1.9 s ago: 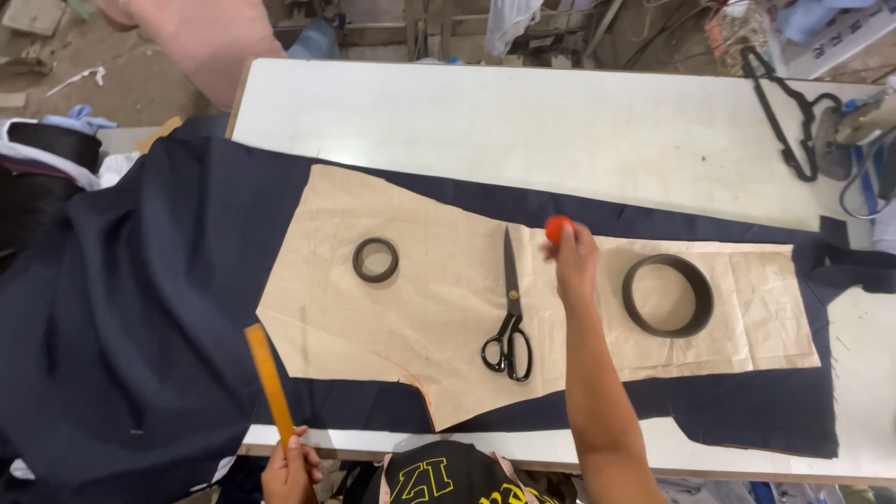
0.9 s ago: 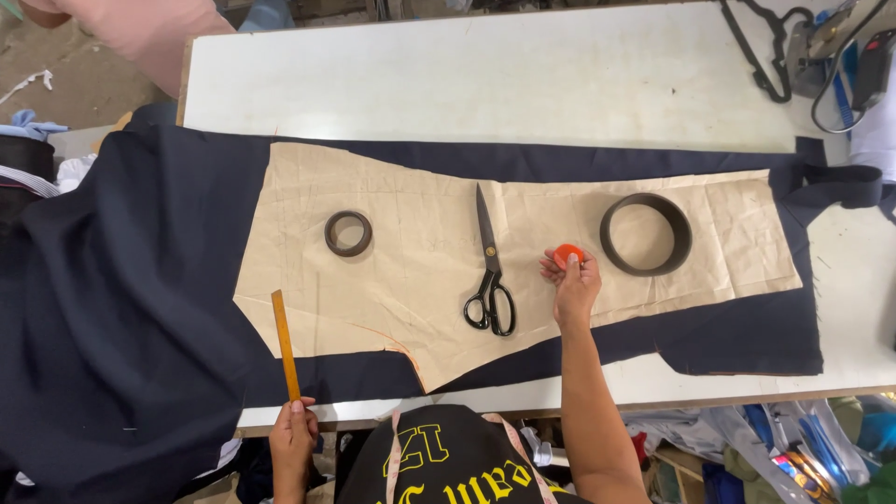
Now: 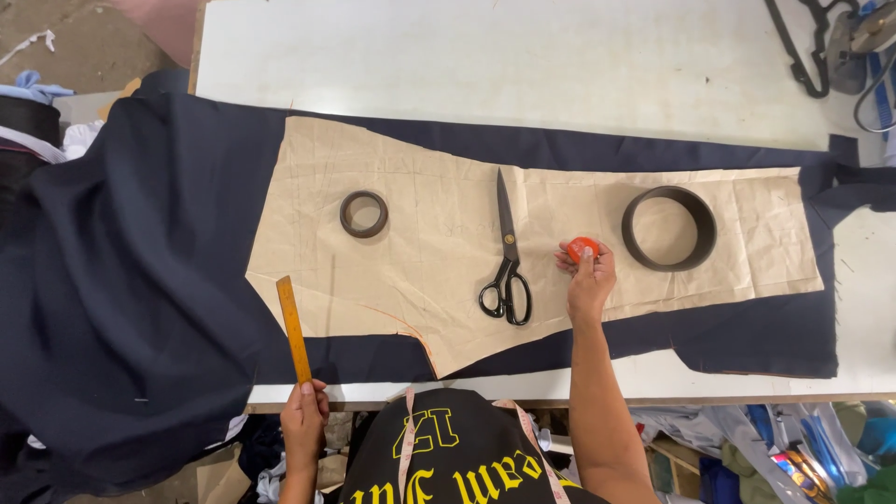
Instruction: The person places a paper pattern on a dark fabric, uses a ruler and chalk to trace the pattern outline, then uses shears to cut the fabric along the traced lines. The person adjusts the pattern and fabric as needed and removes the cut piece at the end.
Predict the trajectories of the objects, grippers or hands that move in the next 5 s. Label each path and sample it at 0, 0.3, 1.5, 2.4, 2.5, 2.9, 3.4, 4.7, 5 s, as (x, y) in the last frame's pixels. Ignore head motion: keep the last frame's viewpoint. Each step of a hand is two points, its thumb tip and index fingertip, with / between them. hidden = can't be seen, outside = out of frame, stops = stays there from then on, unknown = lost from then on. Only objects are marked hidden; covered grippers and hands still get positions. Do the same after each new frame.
yellow wooden ruler: (294, 335) (328, 314) (288, 257) (358, 294) (378, 295) (390, 292) (330, 222) (320, 205) (317, 201)
orange tailor's chalk: (582, 249) (591, 250) (307, 302) (384, 338) (395, 345) (399, 347) (347, 266) (271, 267) (242, 239)
left hand: (306, 384)/(325, 392) (328, 367)/(325, 354) (238, 298)/(239, 282) (267, 251)/(257, 257) (262, 240)/(250, 246) (244, 265)/(240, 260) (306, 312)/(320, 300) (262, 273)/(270, 264) (236, 243)/(247, 238)
right hand: (589, 248)/(583, 242) (598, 244)/(598, 239) (277, 306)/(308, 300) (366, 335)/(368, 339) (382, 340)/(382, 345) (385, 336)/(391, 338) (333, 254)/(339, 257) (324, 238)/(318, 193) (317, 231)/(323, 185)

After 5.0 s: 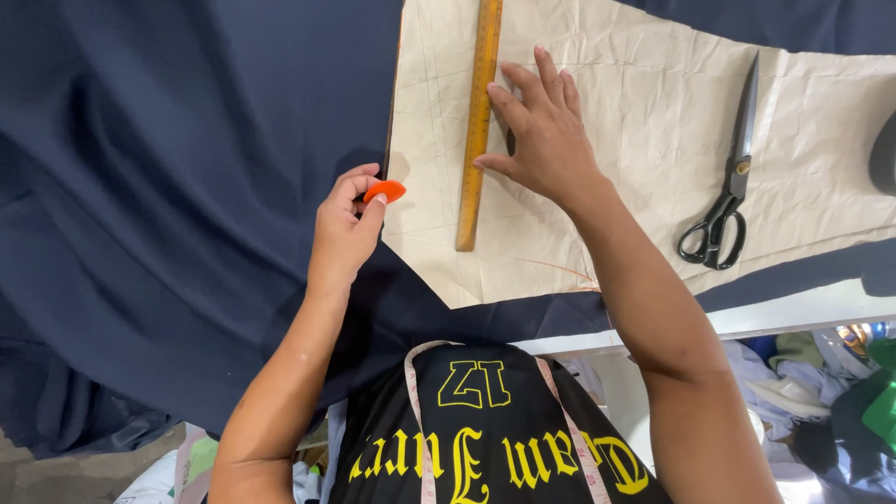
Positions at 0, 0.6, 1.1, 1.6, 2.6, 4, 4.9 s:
yellow wooden ruler: (479, 120) (486, 123) (485, 127) (480, 128) (497, 119) hidden (506, 8)
orange tailor's chalk: (384, 192) (398, 185) (403, 183) (407, 183) (388, 185) (482, 211) (460, 46)
left hand: (378, 200)/(389, 190) (391, 193)/(399, 187) (396, 188)/(402, 184) (403, 188)/(406, 184) (386, 185)/(391, 187) (473, 207)/(486, 200) (463, 52)/(456, 62)
right hand: (479, 168)/(491, 94) (479, 170)/(490, 96) (486, 175)/(486, 95) (480, 174)/(483, 94) (494, 177)/(502, 101) (506, 150)/(498, 80) (493, 139)/(503, 124)

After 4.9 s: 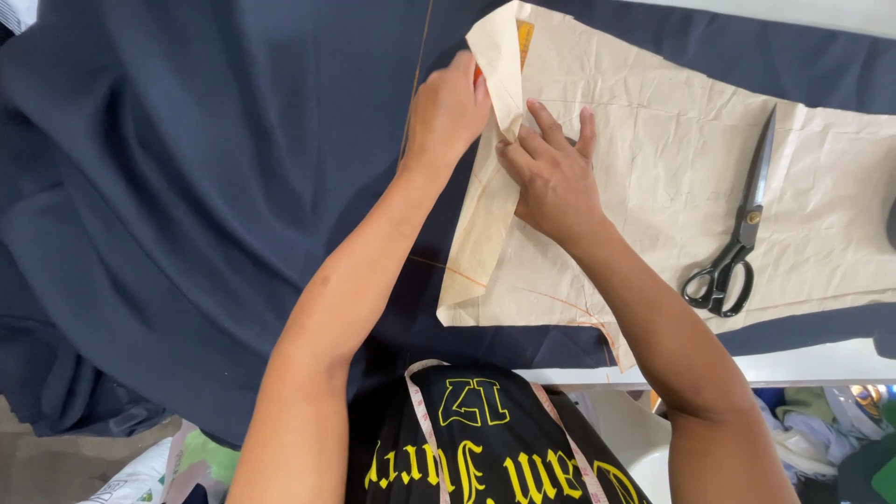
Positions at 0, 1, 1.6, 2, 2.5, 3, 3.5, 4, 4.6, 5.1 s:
yellow wooden ruler: (524, 42) (490, 147) (428, 130) (416, 155) stops
orange tailor's chalk: (477, 73) (447, 249) (422, 270) (492, 278) (587, 289) (562, 284) stops
black tailor's shears: (752, 217) (752, 217) (752, 217) (752, 217) (752, 217) (752, 217) (752, 217) (725, 207) (848, 282) outside
beige paper trouser pattern: (706, 206) (690, 216) stops
left hand: (478, 80)/(471, 90) (439, 268)/(432, 252) (418, 289)/(413, 282) (495, 299)/(504, 291) (542, 326)/(539, 300) (602, 371)/(609, 352) (711, 356)/(709, 338) (754, 188)/(743, 154) (884, 258)/(890, 218) outside
right hand: (501, 167)/(511, 153) (469, 218)/(491, 197) (473, 229)/(472, 211) (528, 291)/(510, 274) (628, 311)/(626, 284) (707, 331)/(747, 304) outside outside outside outside

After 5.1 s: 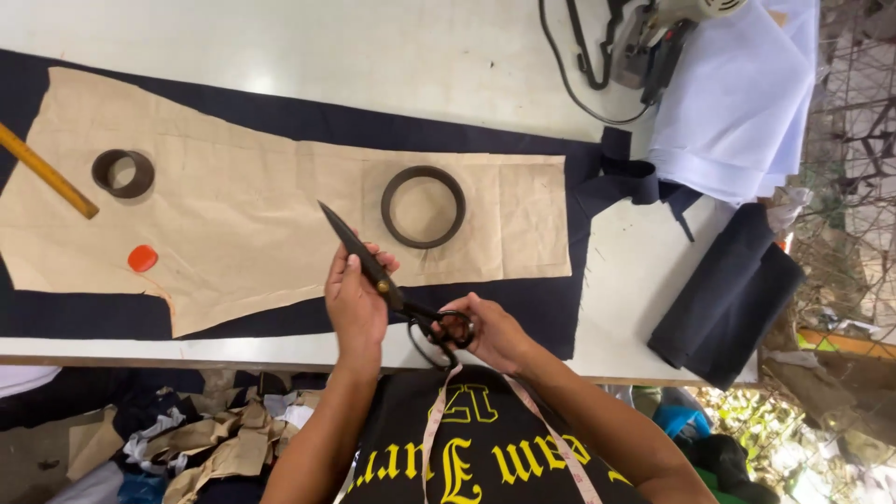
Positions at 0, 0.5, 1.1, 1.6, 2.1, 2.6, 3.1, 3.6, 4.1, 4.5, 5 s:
black tailor's shears: (384, 287) (439, 297) (610, 279) (687, 277) (643, 271) (634, 269) (611, 272) (583, 273) (565, 277) (542, 278) (525, 278)
left hand: (355, 256)/(356, 234) (430, 272)/(429, 255) (544, 323)/(542, 302) (554, 315)/(562, 307) (552, 306)/(561, 303) (551, 307)/(559, 305) (556, 321)/(561, 311) (555, 318)/(558, 311) (501, 324)/(499, 317) (495, 329)/(495, 324) (493, 330)/(494, 325)
right hand: (466, 294)/(437, 309) (452, 367)/(443, 336) (665, 312)/(634, 302) (734, 293)/(719, 283) (691, 286)/(671, 272) (677, 285)/(671, 275) (647, 290)/(639, 275) (617, 294)/(610, 281) (594, 297)/(592, 288) (571, 298)/(571, 290) (555, 296)/(555, 288)

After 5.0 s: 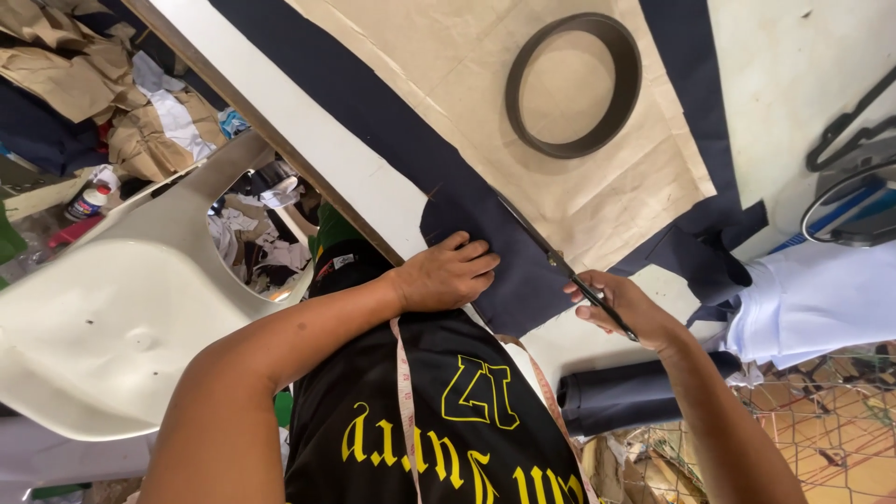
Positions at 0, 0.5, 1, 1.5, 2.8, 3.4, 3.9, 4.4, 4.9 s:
black tailor's shears: (556, 260) (529, 226) (516, 228) (520, 227) (467, 159) (444, 137) (413, 106) (360, 61) (314, 21)
left hand: (486, 280)/(489, 275) (486, 282)/(487, 274) (451, 231)/(456, 212) (436, 212)/(442, 196) (427, 201)/(431, 189) (363, 143)/(369, 128) (344, 127)/(346, 114) (335, 119)/(339, 110) (324, 112)/(329, 106)
right hand: (571, 311)/(568, 296) (544, 282)/(544, 266) (535, 277)/(538, 271) (531, 279)/(534, 268) (484, 214)/(491, 206) (459, 190)/(469, 187) (432, 162)/(445, 158) (378, 116)/(397, 119) (331, 75)/(352, 79)

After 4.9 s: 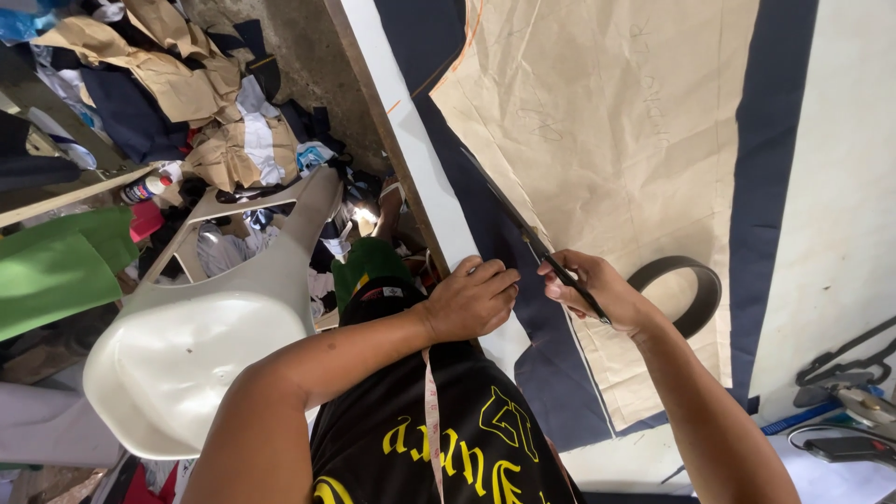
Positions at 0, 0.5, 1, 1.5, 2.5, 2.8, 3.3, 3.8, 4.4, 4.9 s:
black tailor's shears: (532, 238) (513, 211) (498, 189) (491, 177) (610, 420) (582, 502) outside outside outside (556, 493)
navy fabric offcut: (546, 336) (546, 336) (546, 336) (546, 336) (524, 338) (566, 419) (528, 384) outside (681, 476) (681, 476)
left hand: (518, 299)/(516, 290) (517, 299)/(514, 290) (516, 301)/(516, 289) (521, 303)/(516, 291) (518, 338)/(523, 333) (575, 466)/(577, 458) (546, 415)/(541, 405) outside (688, 464)/(699, 457) (687, 380)/(708, 381)
right hand: (542, 288)/(541, 279) (526, 261)/(527, 254) (510, 241)/(514, 234) (501, 232)/(507, 230) (592, 464)/(582, 443) outside/(545, 502) outside outside outside outside/(529, 501)

